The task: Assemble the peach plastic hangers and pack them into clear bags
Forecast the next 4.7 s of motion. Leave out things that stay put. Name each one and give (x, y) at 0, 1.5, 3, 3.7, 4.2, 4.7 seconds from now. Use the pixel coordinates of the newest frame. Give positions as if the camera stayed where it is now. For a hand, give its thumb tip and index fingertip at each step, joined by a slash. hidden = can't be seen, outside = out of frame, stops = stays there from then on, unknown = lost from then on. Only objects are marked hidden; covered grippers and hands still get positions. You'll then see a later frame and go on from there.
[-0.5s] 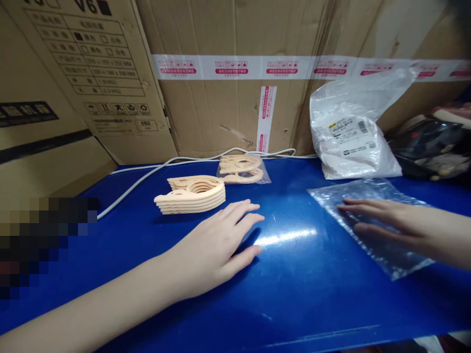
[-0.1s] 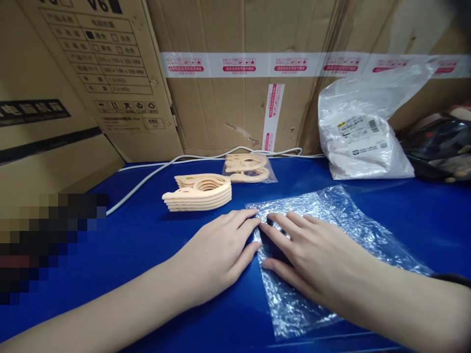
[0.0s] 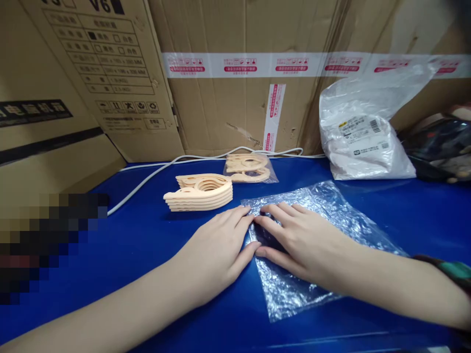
clear plastic bag: (315, 247) (304, 238) (303, 242) (301, 237) stops
peach folding hanger: (202, 184) (202, 184) (202, 184) (205, 184) (227, 185) (272, 217)
left hand: (258, 244)/(255, 217) (260, 250)/(252, 210) (268, 263)/(264, 191) (203, 194)/(201, 166) (225, 204)/(227, 167) (266, 247)/(266, 182)
right hand: (257, 248)/(257, 222) (310, 199)/(326, 211) (347, 239)/(305, 205) (340, 226)/(326, 222) (333, 195)/(324, 199) (307, 210)/(288, 187)

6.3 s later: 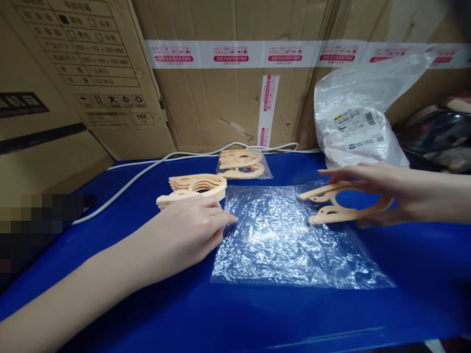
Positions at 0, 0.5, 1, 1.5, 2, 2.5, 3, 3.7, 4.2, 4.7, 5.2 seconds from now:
peach folding hanger: (347, 202) (348, 200) (305, 205) (284, 205) (266, 200) (260, 201) stops
peach folding hanger: (195, 186) (195, 186) (195, 186) (195, 186) (195, 186) (195, 186) (195, 186) (195, 187) (207, 188) (268, 226) (308, 211)
left hand: (222, 224)/(237, 226) (226, 227)/(238, 227) (232, 233)/(240, 229) (237, 248)/(234, 228) (236, 247)/(242, 229) (237, 247)/(247, 229) (238, 249)/(251, 232) (191, 198)/(195, 172) (206, 206)/(206, 168) (268, 254)/(271, 191) (254, 251)/(264, 192)
right hand: (350, 206)/(322, 177) (351, 211)/(323, 176) (309, 217)/(291, 182) (309, 210)/(295, 178) (293, 205)/(287, 180) (292, 207)/(283, 181) (310, 211)/(288, 178) (318, 193)/(298, 173) (312, 193)/(297, 174) (282, 258)/(263, 198) (321, 235)/(304, 188)

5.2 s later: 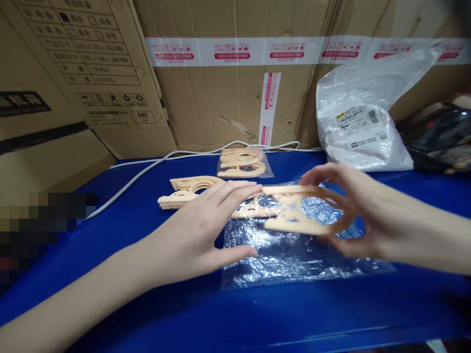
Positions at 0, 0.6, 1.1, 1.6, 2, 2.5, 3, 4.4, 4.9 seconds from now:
peach folding hanger: (309, 210) (349, 220) (310, 239) (280, 244) (273, 243) stops
peach folding hanger: (195, 188) (195, 188) (195, 188) (195, 188) (195, 188) (195, 188) (218, 189) (292, 218) (356, 190)
left hand: (254, 250)/(264, 191) (236, 270)/(246, 215) (241, 273)/(246, 216) (249, 276)/(246, 220) (249, 276)/(244, 221) (194, 205)/(196, 170) (221, 210)/(218, 171) (269, 256)/(264, 185) (230, 215)/(232, 218)
right hand: (322, 234)/(305, 187) (367, 233)/(334, 198) (342, 244)/(315, 204) (316, 236)/(288, 196) (313, 233)/(289, 197) (318, 194)/(306, 174) (314, 198)/(303, 193) (299, 241)/(280, 187) (357, 199)/(334, 165)

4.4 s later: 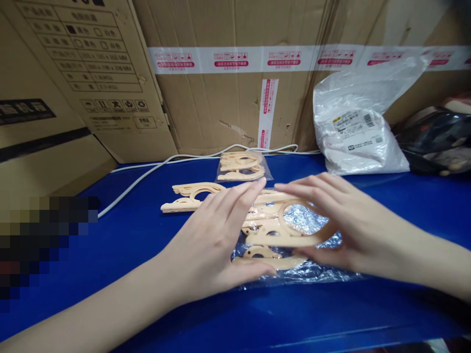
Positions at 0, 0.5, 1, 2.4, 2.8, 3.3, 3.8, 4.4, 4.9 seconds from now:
peach folding hanger: (291, 220) (352, 192) hidden (294, 209) (273, 204) (265, 202) stops
left hand: (269, 257)/(264, 189) (231, 217)/(233, 220) (230, 218)/(234, 221) (228, 218)/(227, 222) (227, 216)/(227, 220) (225, 216)/(225, 219) (231, 218)/(236, 211) (225, 220)/(224, 221) (229, 220)/(226, 224)
right hand: (298, 242)/(279, 190) (354, 201)/(331, 168) unknown

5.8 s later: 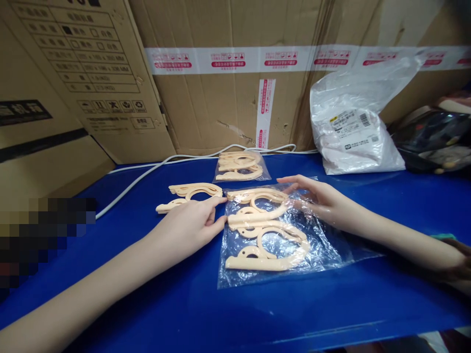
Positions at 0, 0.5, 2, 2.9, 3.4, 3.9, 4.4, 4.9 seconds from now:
peach folding hanger: (193, 193) (193, 193) (193, 193) (193, 195) (193, 195) (216, 192) (271, 231) (371, 197)
left hand: (224, 216)/(222, 215) (221, 217)/(218, 216) (228, 221)/(218, 233) (211, 200)/(206, 184) (193, 209)/(193, 176) (215, 207)/(218, 164) (269, 256)/(276, 185) (216, 234)/(237, 212)
right hand: (287, 202)/(276, 184) (284, 209)/(275, 184) (295, 236)/(280, 174) (308, 230)/(286, 175) (312, 194)/(297, 173) (304, 204)/(288, 184) (280, 264)/(256, 207) (367, 208)/(356, 176)

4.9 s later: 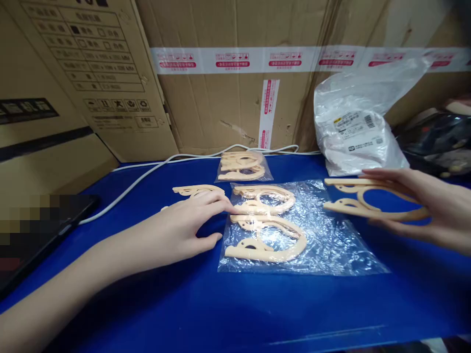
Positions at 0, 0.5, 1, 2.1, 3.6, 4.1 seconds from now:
clear plastic bag: (289, 228) (286, 230) (288, 229) (280, 225) stops
peach folding hanger: (375, 200) (315, 235) (294, 238) (261, 237) stops
left hand: (219, 233)/(240, 213) (226, 250)/(237, 215) (215, 258)/(214, 255) (219, 260)/(210, 266) (222, 201)/(223, 192) (193, 206)/(195, 176)
right hand: (371, 211)/(361, 179) (328, 255)/(299, 208) (330, 249)/(304, 206) (294, 242)/(273, 206) (289, 203)/(279, 179) (300, 189)/(294, 171)

